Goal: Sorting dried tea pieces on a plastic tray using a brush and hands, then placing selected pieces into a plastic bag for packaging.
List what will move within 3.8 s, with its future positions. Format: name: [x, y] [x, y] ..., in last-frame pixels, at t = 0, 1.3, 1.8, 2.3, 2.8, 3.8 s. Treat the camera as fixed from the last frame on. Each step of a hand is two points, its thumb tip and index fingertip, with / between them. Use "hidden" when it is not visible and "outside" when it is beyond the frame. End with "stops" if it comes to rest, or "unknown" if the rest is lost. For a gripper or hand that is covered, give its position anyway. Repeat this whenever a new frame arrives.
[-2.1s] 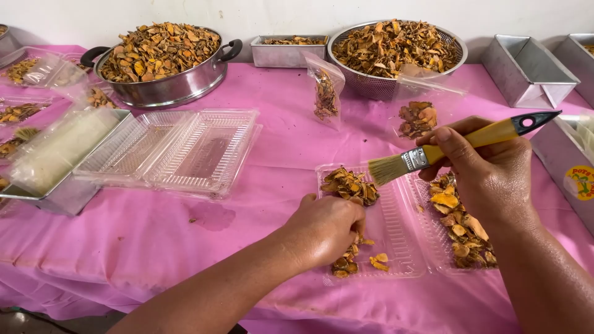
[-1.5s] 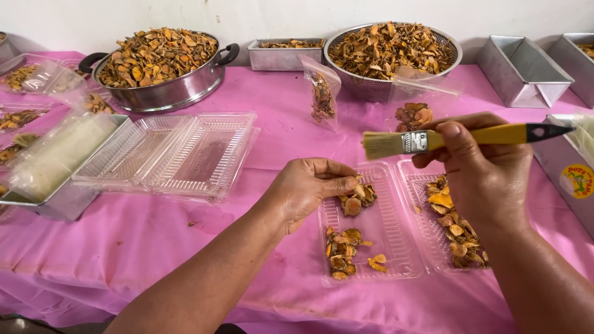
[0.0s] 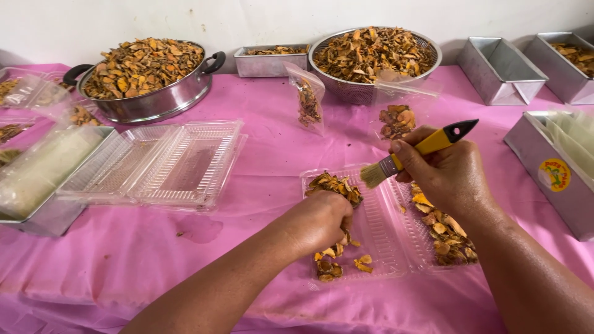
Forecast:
yellow-handled paintbrush: [420, 151] [421, 154] [437, 143] [403, 163] [411, 158] [425, 160]
brown dried tea piece: hidden [337, 176] [353, 174] hidden hidden hidden
left hand: [337, 241]/[341, 240] [339, 176]/[339, 170] [359, 175]/[350, 172] [337, 184]/[352, 179] [362, 252]/[348, 239] [352, 173]/[351, 172]
right hand: [395, 145]/[398, 153] [405, 153]/[397, 151] [411, 132]/[409, 139] [384, 164]/[386, 168] [394, 157]/[399, 161] [405, 158]/[400, 152]

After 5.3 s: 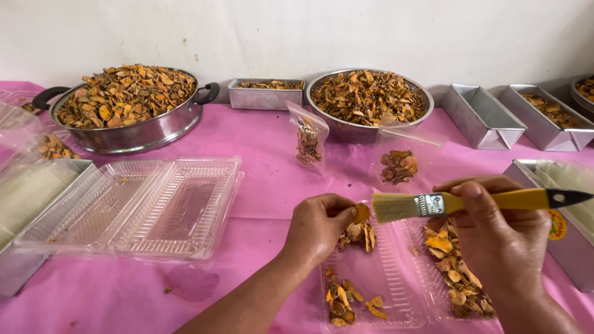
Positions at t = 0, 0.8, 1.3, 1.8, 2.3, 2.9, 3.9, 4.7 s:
yellow-handled paintbrush: [479, 202] [474, 194] [469, 196] [463, 198] [454, 204] [457, 202] [449, 214] [432, 218]
small dried tea piece: hidden hidden hidden [370, 251] [358, 212] hidden hidden hidden
left hand: [358, 213]/[359, 210] [347, 216]/[359, 210] [364, 291]/[368, 282] [369, 250]/[374, 254] [360, 218]/[361, 206] [352, 242]/[370, 242] [359, 240]/[366, 236] [354, 241]/[367, 241]
right hand: [469, 193]/[459, 193] [454, 178]/[445, 182] [443, 181]/[442, 185] [439, 186]/[436, 188] [437, 199]/[430, 191] [429, 191]/[428, 189] [434, 208]/[427, 204] [413, 208]/[406, 215]

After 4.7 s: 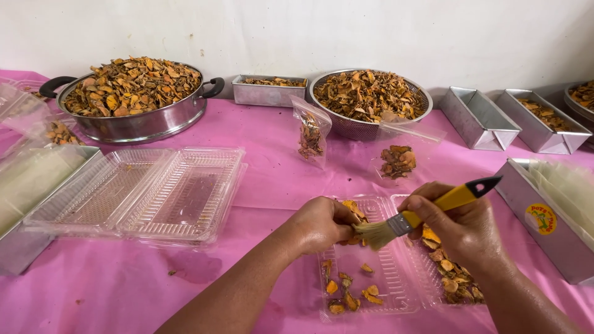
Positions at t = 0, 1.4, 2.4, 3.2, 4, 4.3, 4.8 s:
yellow-handled paintbrush: [429, 211] [433, 200] [452, 198] [452, 197] [454, 199] [429, 215] [434, 209]
pinch of orange dried tea pieces: [357, 229] [359, 211] hidden hidden hidden hidden hidden
pinch of brown dried tea pieces: hidden hidden hidden hidden [359, 243] [355, 222] [354, 217]
left hand: [353, 234]/[365, 234] [358, 213]/[357, 209] [350, 277]/[355, 284] [348, 276]/[365, 274] [362, 249]/[369, 249] [356, 227]/[359, 222] [358, 224]/[353, 216]
right hand: [412, 201]/[404, 208] [411, 199]/[405, 195] [426, 189]/[424, 190] [426, 187]/[424, 190] [431, 190]/[427, 190] [411, 212]/[403, 211] [413, 204]/[408, 202]

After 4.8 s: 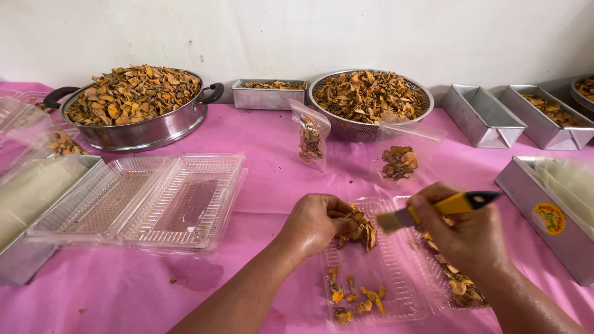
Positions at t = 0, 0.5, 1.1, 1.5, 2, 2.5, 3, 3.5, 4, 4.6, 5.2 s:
yellow-handled paintbrush: [436, 210] [455, 195] [453, 187] [449, 194] [448, 197] [463, 192] [434, 201] [457, 192] stops
pinch of brown dried tea pieces: [355, 220] [362, 220] [356, 204] hidden hidden hidden hidden hidden hidden hidden hidden
pinch of orange dried tea pieces: [373, 297] [373, 297] [373, 297] [373, 297] [373, 305] [372, 260] [357, 208] hidden hidden hidden hidden
left hand: [359, 226]/[354, 218] [361, 227]/[360, 219] [360, 211]/[360, 206] [345, 215]/[370, 210] [357, 306]/[357, 306] [370, 259]/[379, 267] [357, 206]/[359, 202] [348, 218]/[366, 213] [338, 283]/[340, 288] [337, 290]/[341, 288] [346, 283]/[344, 297]
right hand: [414, 205]/[409, 203] [439, 194]/[428, 186] [431, 178]/[428, 178] [425, 185]/[423, 186] [423, 187]/[422, 188] [437, 181]/[438, 180] [411, 194]/[404, 195] [430, 180]/[429, 184] stops

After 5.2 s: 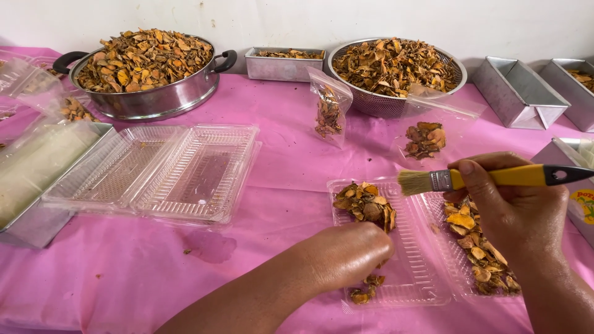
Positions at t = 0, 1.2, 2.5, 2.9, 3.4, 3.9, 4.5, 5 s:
yellow-handled paintbrush: [494, 178] [492, 181] [485, 186] [498, 182] [485, 189] [498, 182] [491, 185] [493, 185]
pinch of small dried tea pieces: hidden [366, 254] hidden [387, 227] [378, 195] [374, 191] hidden hidden
left hand: [363, 264]/[361, 278] [375, 185]/[374, 176] [350, 270]/[361, 277] [372, 234]/[388, 243] [391, 204]/[388, 188] [367, 192]/[382, 189] [338, 266]/[351, 272] [355, 281]/[362, 294]
right hand: [463, 162]/[460, 166] [457, 168]/[456, 170] [450, 173]/[450, 176] [479, 167]/[472, 165] [459, 184]/[447, 184] [464, 169]/[459, 170] [459, 172]/[453, 176] [460, 172]/[455, 175]

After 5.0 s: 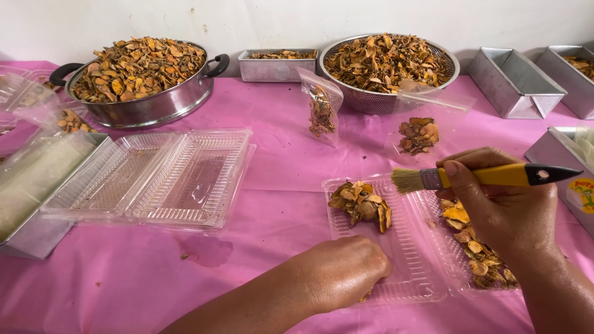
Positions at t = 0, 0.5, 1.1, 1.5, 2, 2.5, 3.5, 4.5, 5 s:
yellow-handled paintbrush: [484, 177] [486, 176] [460, 181] [495, 161] [497, 169] [494, 168] [493, 170] [479, 181] [482, 172]
pinch of yellow-brown dried tea pieces: [356, 296] [356, 296] [356, 296] [356, 296] [356, 296] [356, 296] [363, 300] [367, 190] [375, 184]
left hand: [352, 279]/[359, 292] [344, 279]/[349, 283] [370, 182]/[369, 178] [381, 194]/[378, 189] [351, 203]/[388, 172] [344, 278]/[356, 288] [346, 281]/[352, 290] [371, 207]/[371, 193] [377, 191]/[372, 187]
right hand: [451, 165]/[447, 168] [450, 164]/[448, 168] [435, 171]/[426, 178] [470, 144]/[465, 156] [464, 153]/[457, 159] [463, 152]/[458, 162] [460, 155]/[456, 162] [452, 175]/[447, 173] [450, 161]/[446, 160]

